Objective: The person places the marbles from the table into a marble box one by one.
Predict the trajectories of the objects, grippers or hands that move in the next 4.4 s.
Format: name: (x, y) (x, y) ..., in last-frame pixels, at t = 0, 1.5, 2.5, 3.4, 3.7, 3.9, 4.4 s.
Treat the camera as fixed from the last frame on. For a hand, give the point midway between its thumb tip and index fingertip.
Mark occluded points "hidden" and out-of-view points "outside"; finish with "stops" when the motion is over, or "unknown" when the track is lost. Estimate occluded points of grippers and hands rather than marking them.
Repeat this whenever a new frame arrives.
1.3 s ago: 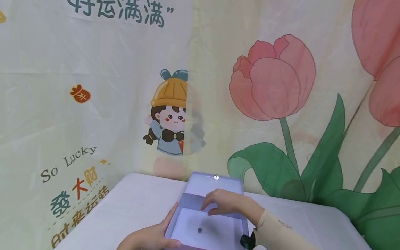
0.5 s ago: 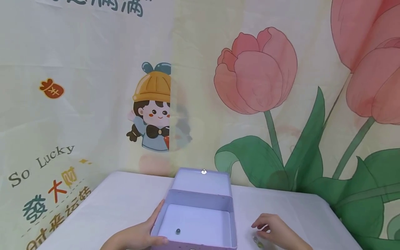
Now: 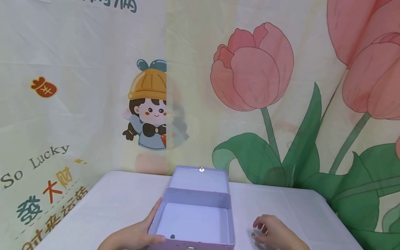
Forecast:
green glass marble: hidden hidden (251, 246) (236, 233) (222, 229) (217, 231) (194, 230)
right hand: (242, 233) outside (236, 240) (226, 222) (215, 215) (207, 216) (190, 217)

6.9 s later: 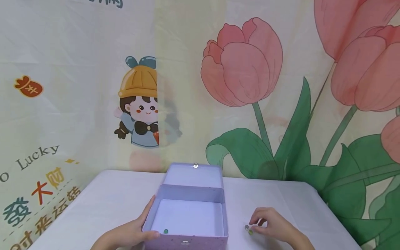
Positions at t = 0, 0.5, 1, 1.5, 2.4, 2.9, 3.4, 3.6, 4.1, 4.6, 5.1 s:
yellow-green glass marble: (251, 231) (250, 232) (250, 233) (250, 233) (248, 237) (245, 236) (236, 219) (226, 211) (187, 209) (181, 211) (179, 218)
right hand: (239, 225) (239, 229) (238, 230) (238, 233) (235, 235) (233, 232) (225, 216) (217, 207) (182, 204) (176, 209) (176, 215)

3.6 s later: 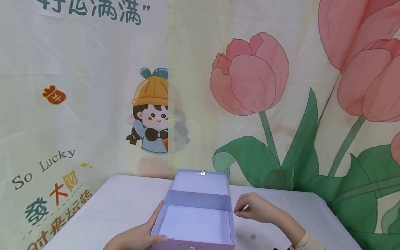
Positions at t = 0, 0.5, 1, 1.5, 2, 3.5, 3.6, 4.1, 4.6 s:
yellow-green glass marble: (236, 213) (199, 209) (192, 211) (191, 218) (200, 223) (200, 223) (200, 223) (200, 223) hidden
clear gray glass marble: (253, 237) hidden hidden hidden hidden (252, 239) (252, 240) (244, 222) (217, 204)
right hand: (225, 213) (191, 209) (184, 214) (184, 221) (200, 199) (241, 239) (241, 239) (233, 222) (208, 204)

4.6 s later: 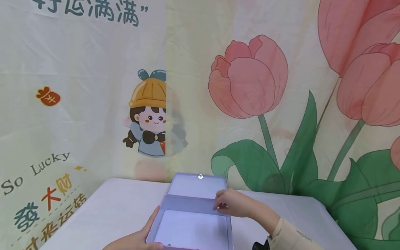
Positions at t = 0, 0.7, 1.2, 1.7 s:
clear gray glass marble: (215, 210) (194, 216) (192, 224) (190, 227)
right hand: (206, 209) (186, 213) (183, 222) (181, 226)

